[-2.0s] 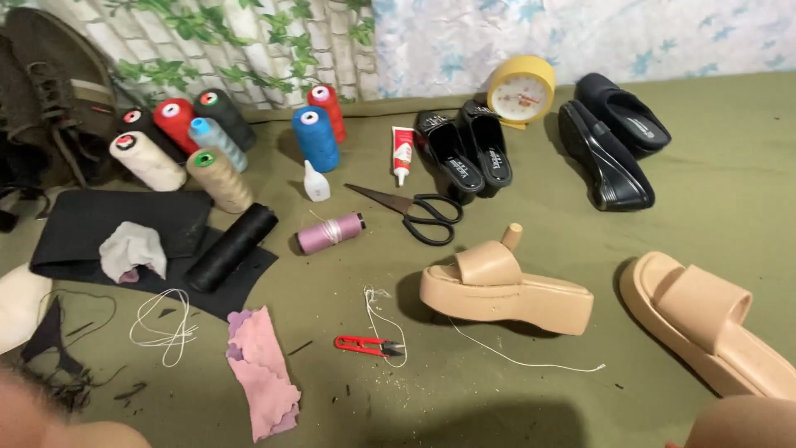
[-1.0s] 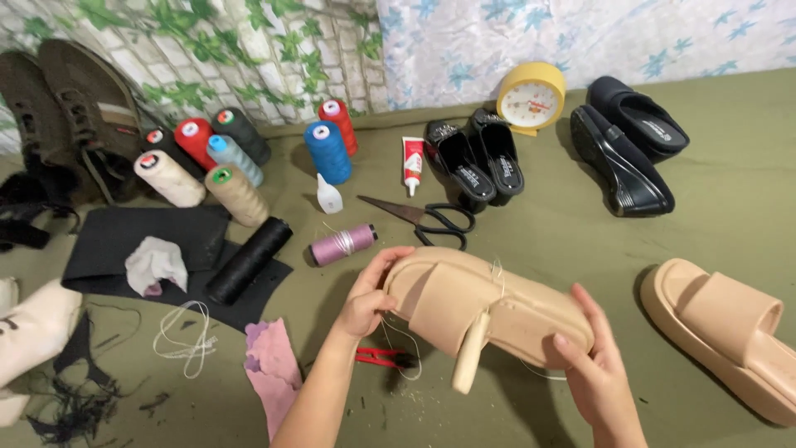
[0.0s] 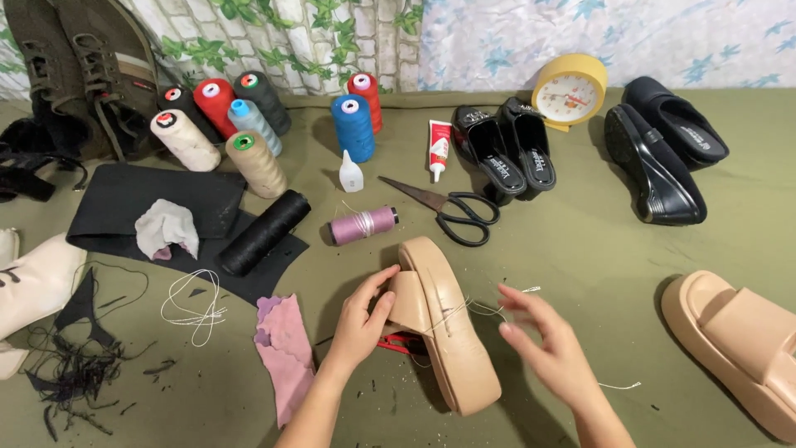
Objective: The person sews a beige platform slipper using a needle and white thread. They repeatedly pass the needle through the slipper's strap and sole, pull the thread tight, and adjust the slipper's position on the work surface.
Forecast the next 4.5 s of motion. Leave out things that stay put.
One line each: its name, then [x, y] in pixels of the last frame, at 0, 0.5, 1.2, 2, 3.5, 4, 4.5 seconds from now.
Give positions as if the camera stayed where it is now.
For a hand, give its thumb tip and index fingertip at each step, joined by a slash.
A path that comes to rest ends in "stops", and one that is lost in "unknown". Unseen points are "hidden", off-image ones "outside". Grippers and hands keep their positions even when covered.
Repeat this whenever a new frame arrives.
wooden-handled sewing awl: [552, 243] [552, 243] [552, 243] [552, 243] [408, 324] [407, 324] [412, 329]
white sewing thread: [485, 306] [468, 309] [507, 413] [596, 359] [589, 361] [529, 285] [487, 295]
left hand: [389, 294]/[396, 269] [374, 300]/[382, 274] [432, 352]/[436, 341] unknown
right hand: [501, 330]/[501, 288] [463, 312]/[462, 311] outside [767, 403]/[765, 382] [481, 327]/[479, 316] [591, 262]/[582, 278] [492, 276]/[479, 278]

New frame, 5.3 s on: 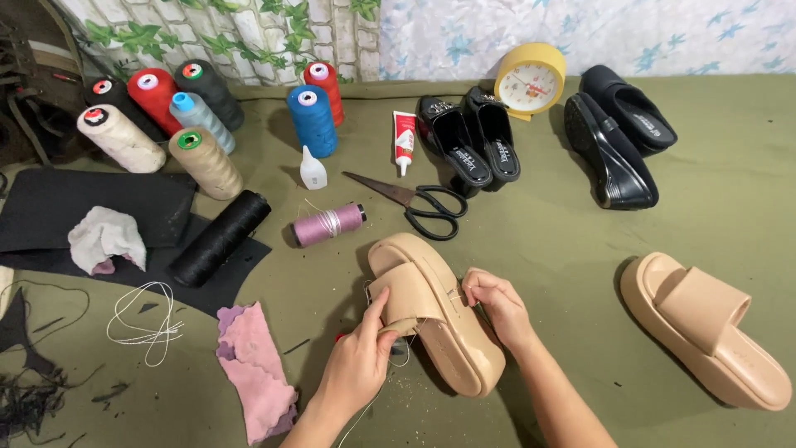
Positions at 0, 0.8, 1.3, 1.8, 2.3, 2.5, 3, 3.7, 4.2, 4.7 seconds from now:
beige platform slipper: [435, 314] [436, 312] [436, 314] [438, 314] [438, 315] [438, 315] [444, 317] [450, 319] [451, 308] [444, 298]
wooden-handled sewing awl: [400, 327] [402, 328] [402, 331] [403, 334] [404, 334] [404, 335] [407, 339] [410, 338] [421, 328] [432, 317]
white sewing thread: [464, 294] [457, 292] [452, 294] [448, 288] [448, 294] [448, 296] [458, 297] [473, 292] [482, 288] hidden
left hand: [391, 332]/[384, 292] [391, 333]/[383, 293] [388, 334]/[381, 294] [387, 334]/[381, 295] [385, 335]/[378, 297] [384, 335]/[377, 297] [385, 333]/[381, 296] [393, 332]/[391, 300] [407, 325]/[401, 294] [442, 344]/[423, 331]
right hand: [476, 291]/[477, 305] [469, 294]/[463, 311] [463, 297]/[463, 314] [458, 301]/[463, 315] [461, 302]/[467, 315] [461, 301]/[470, 313] [469, 298]/[486, 316] [476, 288]/[481, 286] [491, 307]/[480, 303] [467, 314]/[484, 298]

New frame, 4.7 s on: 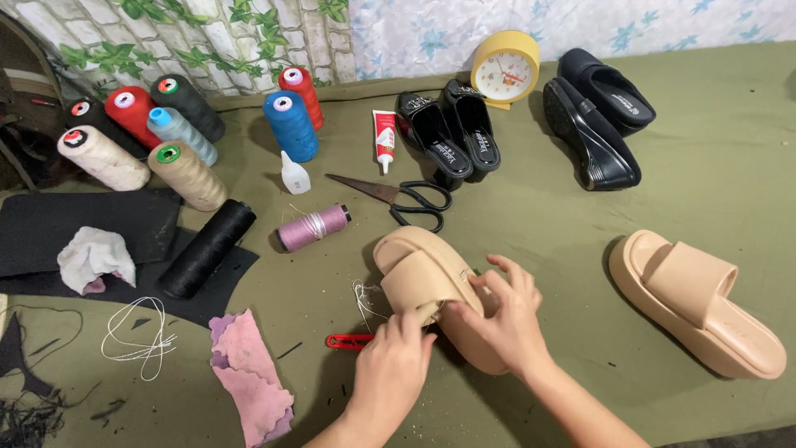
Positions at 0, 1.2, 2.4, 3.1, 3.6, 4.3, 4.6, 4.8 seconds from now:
beige platform slipper: [435, 292] [436, 289] [412, 254] [411, 250] [423, 230] [427, 249] [417, 265] [418, 268]
wooden-handled sewing awl: [425, 312] [429, 307] [419, 270] [421, 264] [413, 302] [345, 345] [330, 326] [310, 342]
white sewing thread: hidden hidden hidden hidden [428, 288] [405, 248] stops
left hand: [431, 337]/[411, 326] [418, 330]/[438, 296] [414, 285]/[416, 260] [413, 283]/[422, 258] [401, 333]/[413, 292] [346, 356]/[343, 331] [340, 336]/[332, 311] [382, 301]/[384, 282]
right hand: [452, 306]/[469, 288] [454, 299]/[471, 294] [433, 255]/[442, 238] [433, 249]/[440, 234] [448, 236]/[453, 231] [437, 239]/[464, 206] [429, 262]/[465, 226] [429, 279]/[461, 241]

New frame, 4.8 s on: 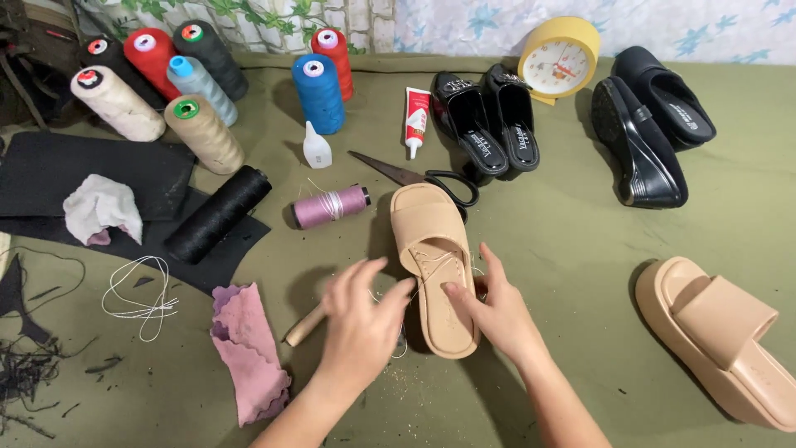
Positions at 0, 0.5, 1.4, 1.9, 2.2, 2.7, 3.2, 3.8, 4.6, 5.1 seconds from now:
beige platform slipper: [435, 268] [448, 267] [454, 262] [453, 264] [457, 265] [452, 265] stops
white sewing thread: [434, 263] [459, 262] [482, 251] [480, 253] [486, 253] [472, 256] [382, 267] [401, 249] [402, 253] [388, 259]
left hand: [394, 298]/[399, 278] [436, 262]/[428, 269] [449, 278]/[436, 284] [444, 275]/[443, 286] [443, 263]/[442, 272] [425, 253]/[416, 269] [208, 254]/[214, 286] [220, 209]/[227, 232] [192, 215]/[195, 233] [276, 228]/[275, 226]
right hand: [448, 284]/[486, 244] [461, 297]/[509, 262] [469, 293]/[498, 265] [467, 293]/[499, 265] [468, 294]/[500, 267] [467, 294]/[501, 265] [483, 267]/[478, 245] [585, 229]/[572, 227] [610, 226]/[605, 229] [499, 265]/[498, 267]

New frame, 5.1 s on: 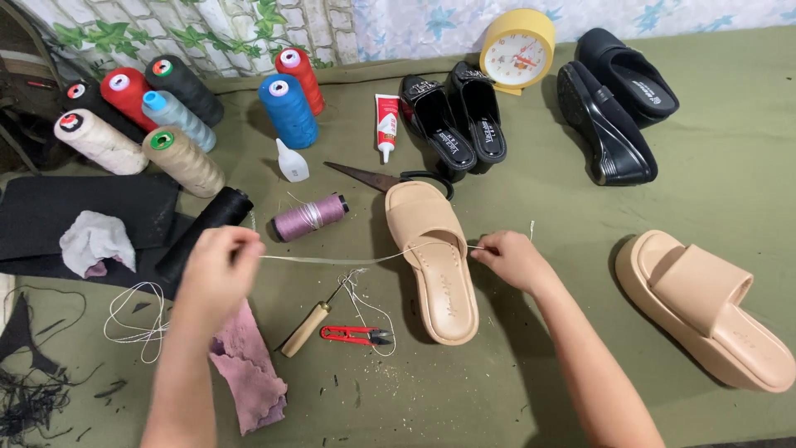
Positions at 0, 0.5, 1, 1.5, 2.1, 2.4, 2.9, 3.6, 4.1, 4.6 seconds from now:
beige platform slipper: [430, 261] [436, 263] [424, 263] [410, 265] [409, 281] [412, 289] [409, 294] [440, 289] stops
white sewing thread: [354, 260] [472, 239] [456, 240] [444, 253] [441, 272] [438, 274] [437, 278] [488, 269] [509, 269] [552, 275]
left hand: [253, 242]/[252, 241] [435, 239]/[433, 234] [400, 253]/[406, 257] [379, 240]/[399, 252] [353, 242]/[375, 259] [355, 238]/[371, 260] [355, 238]/[368, 261] [420, 270]/[429, 279] [362, 284]/[382, 309] outside
right hand: [477, 255]/[477, 257] [485, 233]/[482, 248] [483, 233]/[473, 246] [475, 236]/[468, 247] [479, 257]/[465, 273] [484, 263]/[467, 280] [483, 272]/[468, 290] [550, 235]/[542, 244] [599, 249]/[596, 257] [672, 280]/[664, 272]

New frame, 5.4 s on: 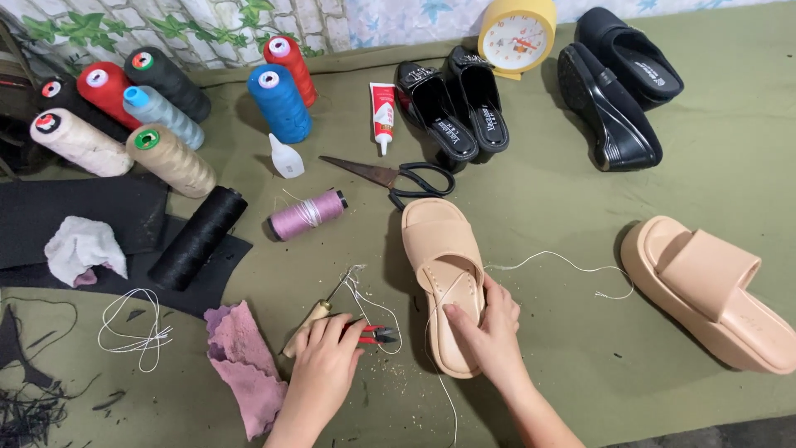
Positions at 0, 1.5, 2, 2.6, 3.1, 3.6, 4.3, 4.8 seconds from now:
beige platform slipper: [445, 284] [445, 281] [457, 297] [443, 310] [447, 309] [438, 303] [429, 275] [423, 285]
red thread snips: [371, 335] [355, 374] [355, 374] [355, 374] hidden hidden hidden hidden
left hand: [360, 351]/[363, 326] [307, 368]/[288, 327] [408, 297]/[393, 240] [407, 258]/[385, 196] [436, 312]/[384, 216] [415, 278]/[383, 212] [392, 250]/[421, 261] [404, 260]/[428, 274]
right hand: [450, 308]/[475, 277] [478, 304]/[469, 269] [487, 309]/[446, 286] [482, 327]/[448, 286] [478, 325]/[448, 288] [474, 318]/[443, 286] [417, 326]/[474, 259] [426, 308]/[465, 260]

